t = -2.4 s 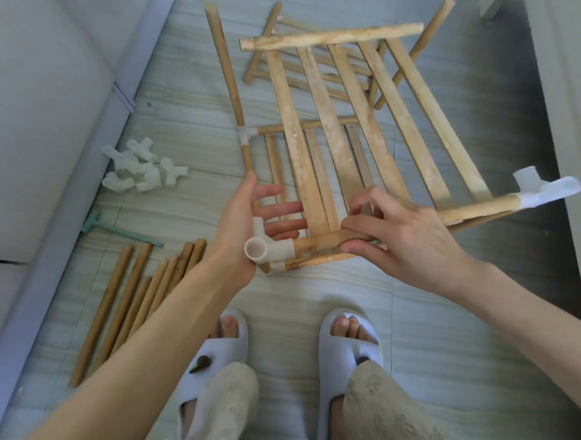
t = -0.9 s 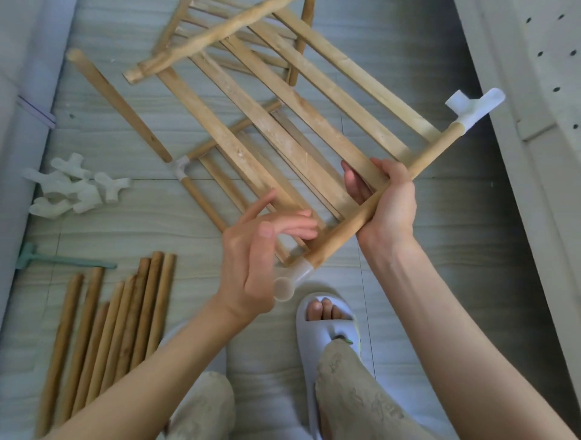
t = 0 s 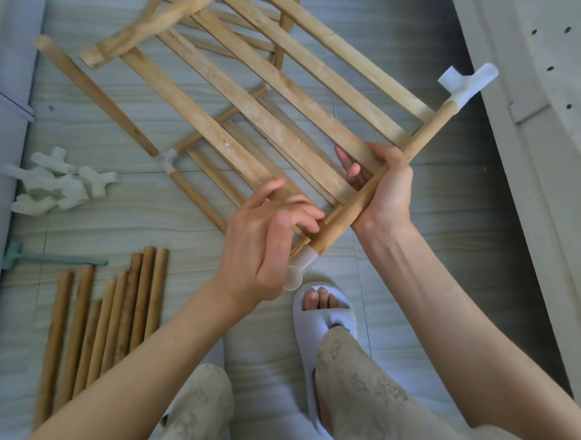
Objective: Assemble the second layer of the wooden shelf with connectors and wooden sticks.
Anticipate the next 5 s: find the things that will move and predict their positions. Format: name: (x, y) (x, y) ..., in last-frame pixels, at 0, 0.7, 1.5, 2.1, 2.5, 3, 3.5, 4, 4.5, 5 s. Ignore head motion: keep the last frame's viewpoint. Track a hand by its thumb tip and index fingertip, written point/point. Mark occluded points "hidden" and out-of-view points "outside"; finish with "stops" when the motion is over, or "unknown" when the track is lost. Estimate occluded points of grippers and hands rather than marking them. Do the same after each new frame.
partly assembled wooden slatted shelf: (272, 113) (273, 109) (277, 115) (255, 120) (247, 120) (250, 123) (257, 119) (259, 125) (255, 120) (233, 122)
white plastic corner connector: (298, 268) (315, 257) (224, 247) (228, 240) (228, 243) (242, 257) (263, 264) (261, 265) (268, 271) (276, 276)
round wooden stick: (126, 310) (126, 310) (126, 310) (126, 310) (130, 317) (107, 221) (143, 202) (151, 190) (174, 163) (164, 180)
left hand: (275, 201)/(310, 224) (317, 215)/(334, 216) (208, 209)/(220, 197) (135, 313)/(139, 299) (159, 293)/(140, 279) (30, 182)/(42, 177) (85, 184)/(88, 180) (97, 162)/(103, 158) (120, 108)/(149, 123) (101, 133)/(134, 153)
right hand: (367, 148)/(361, 149) (382, 140)/(368, 146) (343, 176)/(338, 224) (225, 213)/(237, 224) (225, 209)/(249, 228) (238, 226)/(268, 255) (258, 231)/(295, 261) (257, 222)/(287, 255) (265, 223)/(294, 257) (269, 210)/(261, 217)

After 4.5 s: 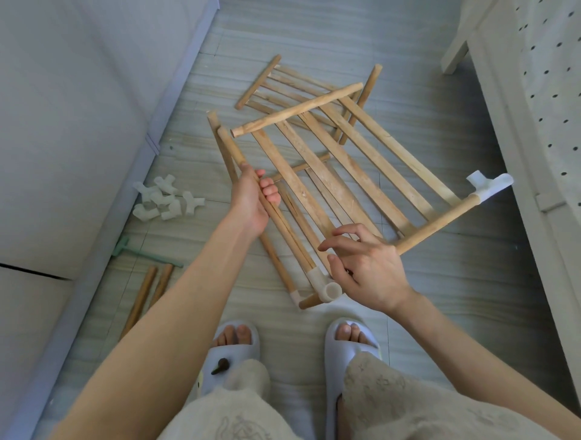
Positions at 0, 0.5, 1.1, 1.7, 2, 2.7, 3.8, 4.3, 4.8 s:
partly assembled wooden slatted shelf: (336, 181) (320, 180) (342, 190) (343, 182) (345, 179) (344, 186) (351, 175) stops
white plastic corner connector: (325, 286) (331, 289) (440, 267) (450, 260) (450, 257) hidden hidden hidden (485, 232)
round wooden stick: (267, 200) (261, 209) (325, 241) (338, 247) (344, 248) (329, 248) (375, 252) stops
white plastic corner connector: (192, 201) (192, 201) (192, 201) (192, 201) (192, 201) (192, 201) (192, 201) (202, 210) (219, 207)
left hand: (247, 161)/(263, 172) (232, 174)/(252, 189) (296, 240)/(304, 251) (330, 253)/(312, 238) (339, 258)/(314, 247) (253, 249)/(260, 220) (179, 224)/(180, 199) (190, 210)/(195, 206) (216, 210)/(215, 199)
right hand: (332, 249)/(345, 279) (337, 240)/(325, 245) (460, 240)/(440, 251) (460, 232)/(439, 231) (442, 220)/(431, 220) (435, 229)/(439, 214) (252, 204)/(248, 182) (258, 204)/(256, 195) (268, 209)/(263, 192)

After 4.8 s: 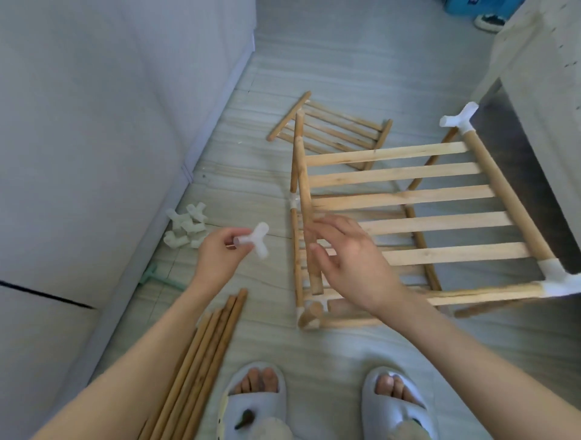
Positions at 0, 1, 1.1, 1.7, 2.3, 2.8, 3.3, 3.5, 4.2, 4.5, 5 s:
partly assembled wooden slatted shelf: (399, 213) (532, 338) (532, 338) (532, 338) (532, 338) (444, 248) (435, 243) (436, 243) (434, 245) stops
white plastic corner connector: (255, 239) (439, 258) (409, 265) (373, 272) (361, 300) (317, 294) (328, 302) (329, 303) (320, 297) stops
right hand: (313, 246)/(306, 227) (435, 280)/(495, 252) (408, 287)/(444, 269) (392, 305)/(405, 273) (365, 294)/(365, 287) (373, 290)/(358, 273) (360, 298)/(354, 289) stops

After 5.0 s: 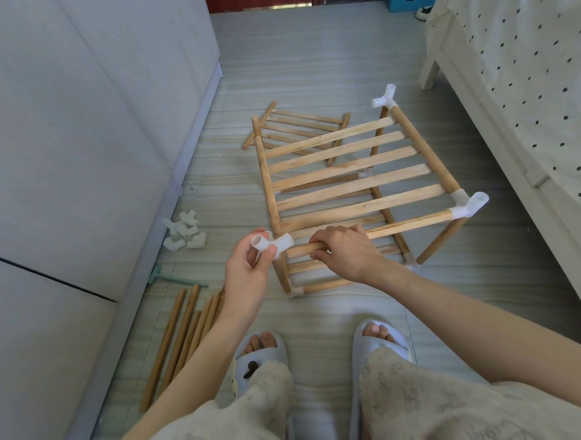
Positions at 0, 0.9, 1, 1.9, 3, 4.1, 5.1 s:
partly assembled wooden slatted shelf: (347, 189) (348, 184) (347, 186) (343, 182) (376, 169) stops
round wooden stick: (370, 233) (372, 229) (372, 233) (377, 229) (470, 184) (474, 180) (464, 172)
white plastic corner connector: (272, 243) (269, 253) (271, 252) (290, 246) (437, 255) (459, 238) (442, 238)
left hand: (272, 248)/(269, 232) (275, 260)/(264, 236) (276, 259)/(265, 234) (298, 255)/(290, 236) (410, 262)/(411, 238) (436, 247)/(403, 246) (406, 237)/(398, 237)
right hand: (309, 244)/(308, 241) (317, 240)/(316, 235) (318, 245)/(317, 239) (308, 260)/(316, 249) (444, 212)/(427, 217) (453, 236)/(436, 232) (441, 197)/(437, 205)

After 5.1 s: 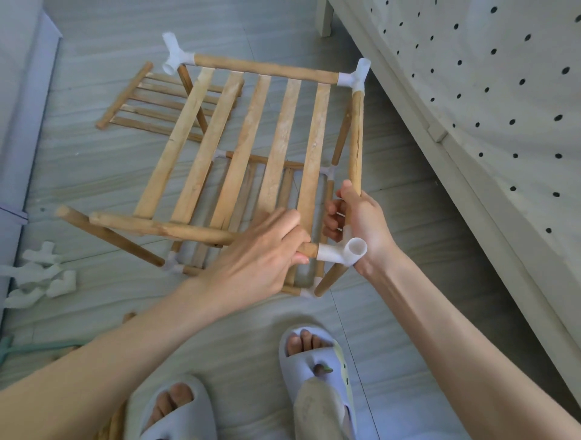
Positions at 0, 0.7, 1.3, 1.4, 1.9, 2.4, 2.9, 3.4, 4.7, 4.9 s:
partly assembled wooden slatted shelf: (250, 168) (252, 163) (261, 160) (258, 157) (256, 158) (259, 159) (247, 166) (217, 163) (221, 170) (221, 166)
round wooden stick: (355, 159) (351, 118) stops
white plastic corner connector: (343, 251) (377, 233) (410, 185) (397, 190) (393, 187) (407, 186) (407, 200) hidden hidden hidden
white plastic corner connector: (62, 285) (62, 285) (62, 285) (62, 285) (62, 285) (62, 285) (62, 285) (43, 284) (43, 307) (43, 307)
round wooden stick: (98, 415) (98, 415) (98, 415) (98, 415) (98, 415) (98, 415) (98, 415) (98, 415) (101, 423) (91, 373)
left hand: (305, 252)/(296, 251) (229, 216)/(235, 207) (169, 208)/(183, 210) (183, 210)/(192, 207) (187, 227)/(182, 191) (177, 219)/(181, 204) (126, 264)/(138, 256) (73, 300)/(61, 278) (136, 324)/(125, 322) (116, 290)/(115, 299)
right hand: (342, 183)/(338, 196) (365, 215)/(362, 207) (414, 170)/(399, 182) (427, 171)/(398, 177) (416, 177)/(395, 171) (402, 178)/(395, 185) (213, 235)/(217, 231) (97, 282)/(136, 271) (91, 274)/(129, 273) (89, 274)/(125, 273)

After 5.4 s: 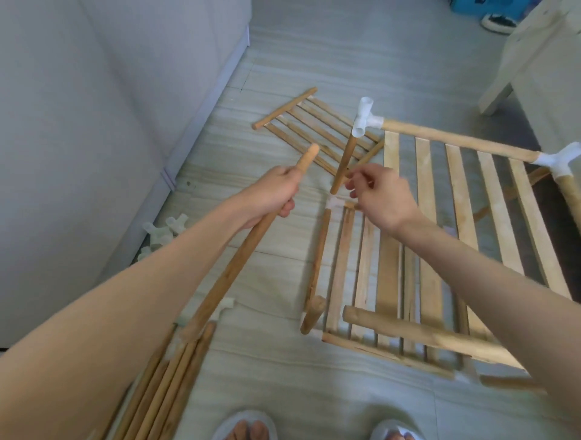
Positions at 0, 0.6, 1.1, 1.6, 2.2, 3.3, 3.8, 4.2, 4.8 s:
partly assembled wooden slatted shelf: (440, 245) (436, 246) (445, 244) (451, 248) (447, 245) outside outside outside (568, 304)
white plastic corner connector: (223, 307) (223, 307) (223, 307) (223, 307) (230, 297) hidden hidden hidden (412, 426)
round wooden stick: (251, 241) (328, 214) (341, 217) (345, 213) (342, 211) (485, 359) stops
left hand: (311, 158)/(309, 182) (350, 144)/(356, 155) (354, 139)/(362, 148) (251, 256)/(259, 248) (226, 297)/(221, 292) unknown
right hand: (360, 171)/(344, 172) (366, 99)/(355, 110) (363, 107)/(359, 113) (326, 242)/(317, 217) (325, 248)/(318, 224) (579, 277)/outside outside/(521, 298) (447, 326)/(424, 285) (381, 293)/(362, 277)

